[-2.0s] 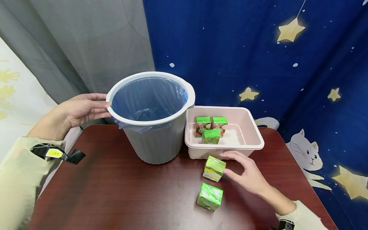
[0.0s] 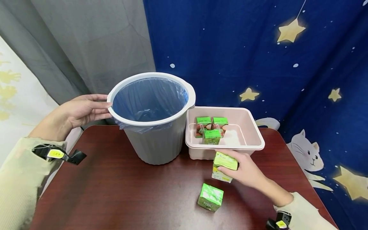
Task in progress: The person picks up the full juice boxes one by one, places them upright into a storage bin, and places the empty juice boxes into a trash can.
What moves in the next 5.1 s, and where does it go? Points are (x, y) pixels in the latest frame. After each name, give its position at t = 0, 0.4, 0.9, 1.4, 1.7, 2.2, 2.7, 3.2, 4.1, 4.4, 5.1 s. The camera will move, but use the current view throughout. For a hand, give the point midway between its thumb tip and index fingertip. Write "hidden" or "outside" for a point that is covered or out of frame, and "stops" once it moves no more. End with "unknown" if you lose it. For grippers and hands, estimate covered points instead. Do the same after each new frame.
yellow-green juice box: (224, 167) (228, 160) (224, 141) (207, 111) (191, 100) (171, 88) (165, 107) hidden hidden hidden hidden
right hand: (214, 161) (217, 153) (211, 132) (192, 99) (176, 85) (159, 72) (153, 79) (159, 96) (206, 159) (213, 181) (207, 196)

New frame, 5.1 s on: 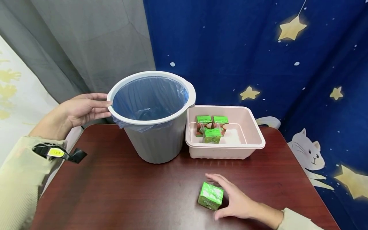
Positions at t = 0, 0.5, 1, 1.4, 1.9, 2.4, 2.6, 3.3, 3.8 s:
green juice box with straw: (210, 196) (208, 197) (206, 199) (208, 190) (212, 175) (217, 155) (215, 146) (183, 108) hidden
right hand: (207, 196) (199, 196) (195, 193) (195, 183) (200, 168) (204, 145) (199, 134) (168, 89) unknown

